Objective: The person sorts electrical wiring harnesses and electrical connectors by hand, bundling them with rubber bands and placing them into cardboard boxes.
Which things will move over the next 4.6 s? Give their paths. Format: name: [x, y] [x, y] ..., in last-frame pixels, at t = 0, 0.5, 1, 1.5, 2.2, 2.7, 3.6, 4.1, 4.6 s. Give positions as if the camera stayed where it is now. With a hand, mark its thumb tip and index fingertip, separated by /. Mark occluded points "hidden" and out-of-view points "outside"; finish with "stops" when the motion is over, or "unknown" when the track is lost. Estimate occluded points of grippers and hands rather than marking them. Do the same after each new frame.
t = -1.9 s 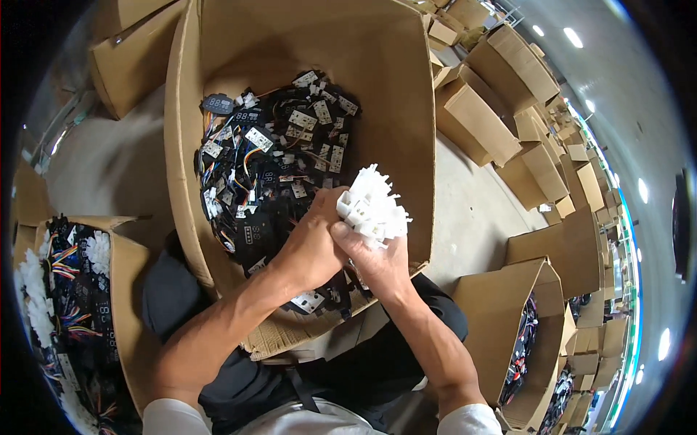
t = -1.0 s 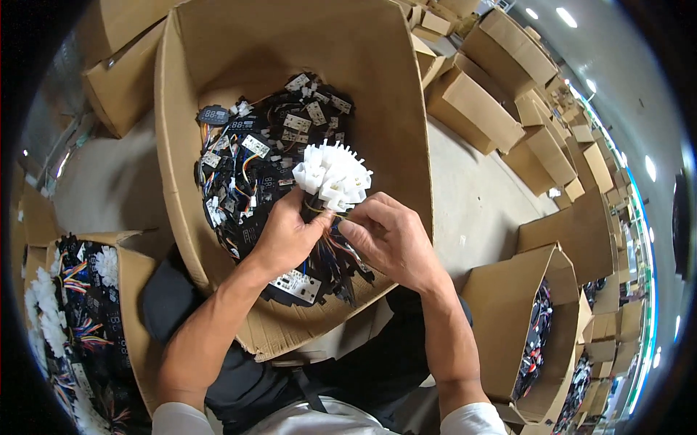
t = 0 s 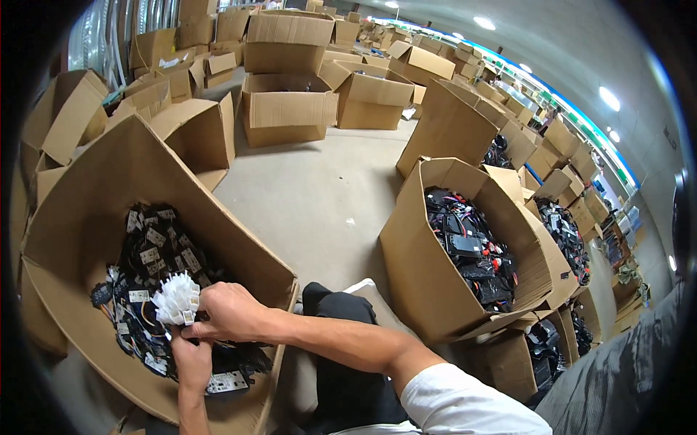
bundle of wiring harnesses with white connectors: [194, 328] [187, 330] [186, 326] [184, 341] [197, 332] [198, 332] [188, 333] [182, 335] [170, 333]
left hand: [208, 331]/[189, 309] [189, 324]/[186, 315] [190, 319]/[183, 306] [191, 339]/[182, 320] [203, 328]/[195, 310] [209, 328]/[199, 313] [200, 335]/[198, 316] [179, 326]/[177, 305] [152, 318]/[151, 306]
right hand: [192, 334]/[208, 317] [186, 331]/[202, 316] [184, 325]/[204, 311] [178, 340]/[198, 325] [189, 332]/[210, 317] [192, 333]/[215, 319] [189, 330]/[203, 315] [186, 273]/[196, 275] [174, 317]/[184, 320]

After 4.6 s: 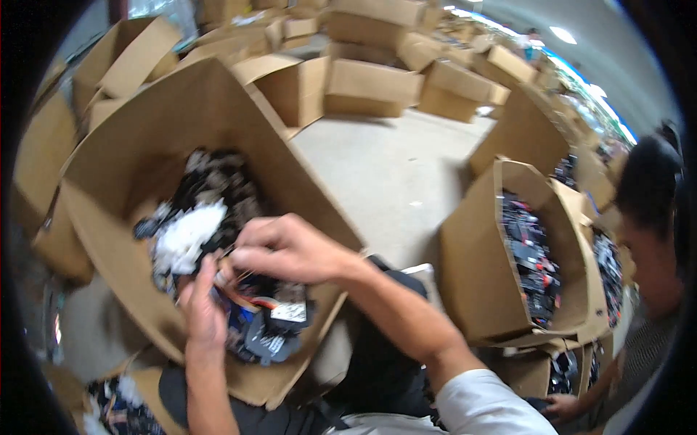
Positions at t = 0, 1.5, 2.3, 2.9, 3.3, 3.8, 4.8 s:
bundle of wiring harnesses with white connectors: [223, 277] [210, 287] [210, 294] [214, 312] [232, 304] [225, 296] [241, 266]
yellow rubber band: hidden [251, 243] [210, 245] [232, 243] [237, 304] [220, 287] [243, 263]
left hand: [207, 259]/[208, 246] [196, 264]/[204, 253] [189, 281]/[192, 262] [243, 313]/[231, 292] [245, 294]/[240, 279] [228, 272]/[223, 260] [221, 285]/[206, 257]
right hand: [240, 261]/[249, 266] [324, 151]/[292, 196] [264, 191]/[221, 219] [282, 208]/[235, 228] [294, 364]/[256, 307] [256, 291]/[255, 279] [241, 281]/[243, 271]

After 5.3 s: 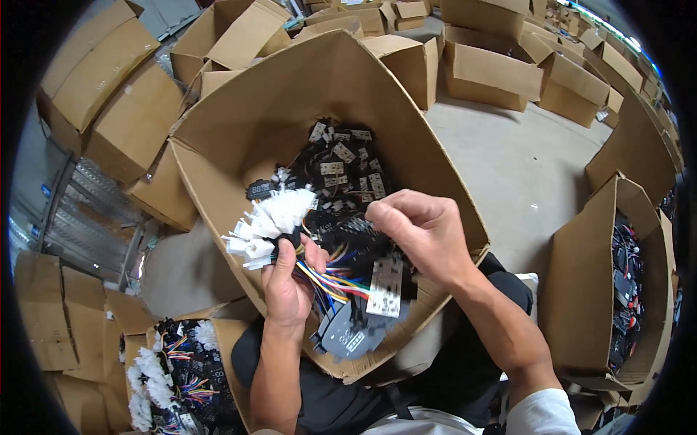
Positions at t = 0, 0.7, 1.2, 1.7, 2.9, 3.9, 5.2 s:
bundle of wiring harnesses with white connectors: [310, 266] [332, 279] [323, 285] [324, 283] [335, 297] [344, 304] [351, 300]
left hand: [283, 241]/[307, 238] [323, 255]/[331, 230] [328, 267]/[326, 245] [335, 261]/[332, 240] [337, 279]/[341, 250] [338, 279]/[354, 253] [369, 287]/[366, 254]
right hand: [371, 220]/[369, 224] [357, 251]/[353, 229] [352, 285]/[361, 258] [354, 275]/[361, 254] [362, 288]/[365, 264] [374, 300]/[348, 256] [365, 319]/[366, 274]

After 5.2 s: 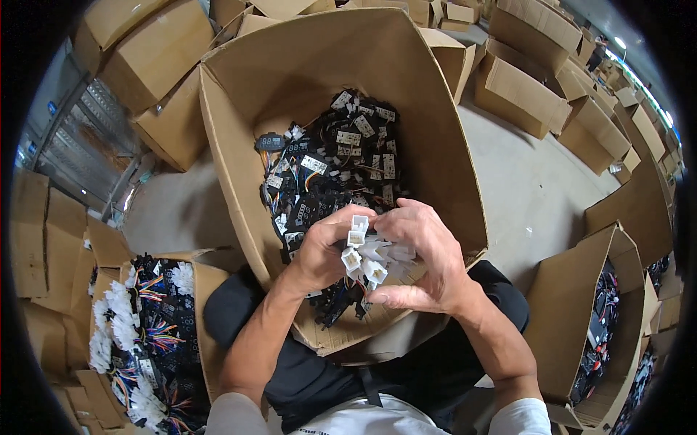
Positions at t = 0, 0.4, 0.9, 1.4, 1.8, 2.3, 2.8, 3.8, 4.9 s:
bundle of wiring harnesses with white connectors: [357, 266] [364, 255] [364, 265] [241, 271] [55, 307] [54, 324] [122, 281] [101, 341] [101, 341]
cardboard box full of bundled harnesses: [158, 337] [158, 337] [158, 337] [158, 337] [158, 337] [158, 337] [158, 337] [158, 337] [176, 353]
left hand: [373, 259]/[380, 224] [375, 252]/[381, 219] [378, 249]/[380, 227] [231, 247]/[238, 236] unknown
right hand: [372, 287]/[385, 242] [371, 279]/[377, 245] [361, 270]/[361, 220] [393, 204]/[392, 188] [380, 234]/[379, 217] [362, 243]/[360, 234] [371, 254]/[373, 244] [216, 291]/[217, 281] [190, 266]/[194, 245]

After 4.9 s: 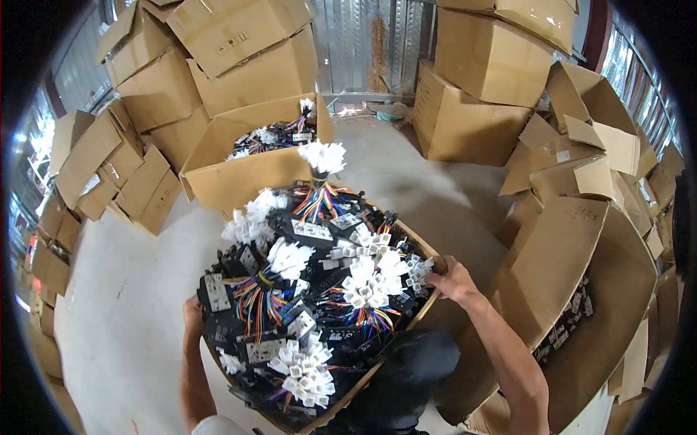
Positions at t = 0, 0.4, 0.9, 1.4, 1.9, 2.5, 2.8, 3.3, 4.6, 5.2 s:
cardboard box full of bundled harnesses: [316, 304] [283, 307] [286, 317] [287, 304] [266, 300] [252, 306] [239, 310] [246, 318] [252, 317] [244, 298]
bundle of wiring harnesses with white connectors: [267, 288] [267, 288] [267, 288] [267, 288] [267, 288] [267, 288] [267, 288] [183, 310] [144, 298] hidden
left hand: [202, 300]/[204, 300] [167, 365]/[171, 358] [203, 385]/[203, 379] [279, 312]/[280, 307] [237, 310]/[237, 304] [185, 322]/[184, 315] [154, 351]/[151, 345] [204, 285]/[189, 269] [251, 229]/[242, 204] [264, 270]/[264, 272]
right hand: [428, 276]/[438, 260] [363, 244]/[375, 219] [386, 268]/[375, 276] [363, 334]/[355, 340] [356, 346]/[346, 340] [359, 285]/[372, 284] [345, 278]/[351, 272] [361, 268]/[365, 263] [377, 275]/[379, 271] [470, 369]/[469, 355]

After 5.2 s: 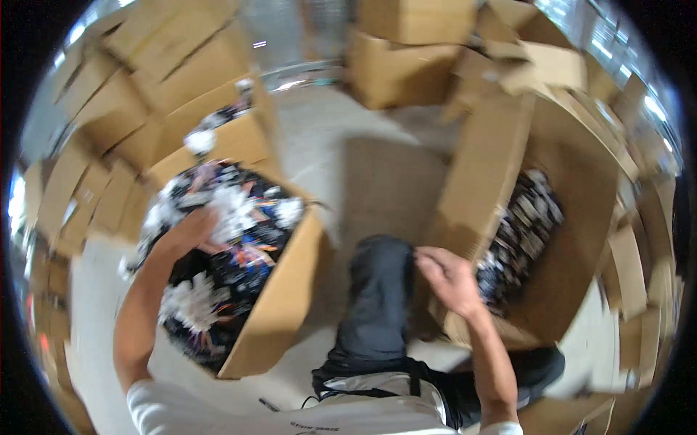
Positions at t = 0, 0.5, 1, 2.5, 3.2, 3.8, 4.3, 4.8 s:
small bunch of wiring harnesses: hidden hidden hidden [510, 237] [527, 286] [517, 280] [512, 279] [517, 244]
single wiring harness with white connector: hidden hidden hidden hidden hidden [502, 220] [507, 236] [532, 273]
left hand: [221, 211]/[225, 218] [277, 235]/[268, 221] [540, 307]/[530, 298] [520, 302]/[525, 292] [544, 287]/[535, 295] [536, 283]/[532, 284] [530, 285]/[527, 285] [532, 237]/[535, 243]
right hand: [421, 263]/[419, 252] [525, 329]/[529, 314] [612, 340]/[602, 333] [522, 252]/[524, 253] [530, 233]/[531, 233] [497, 227]/[496, 224] [507, 236]/[512, 240] [525, 260]/[525, 267]

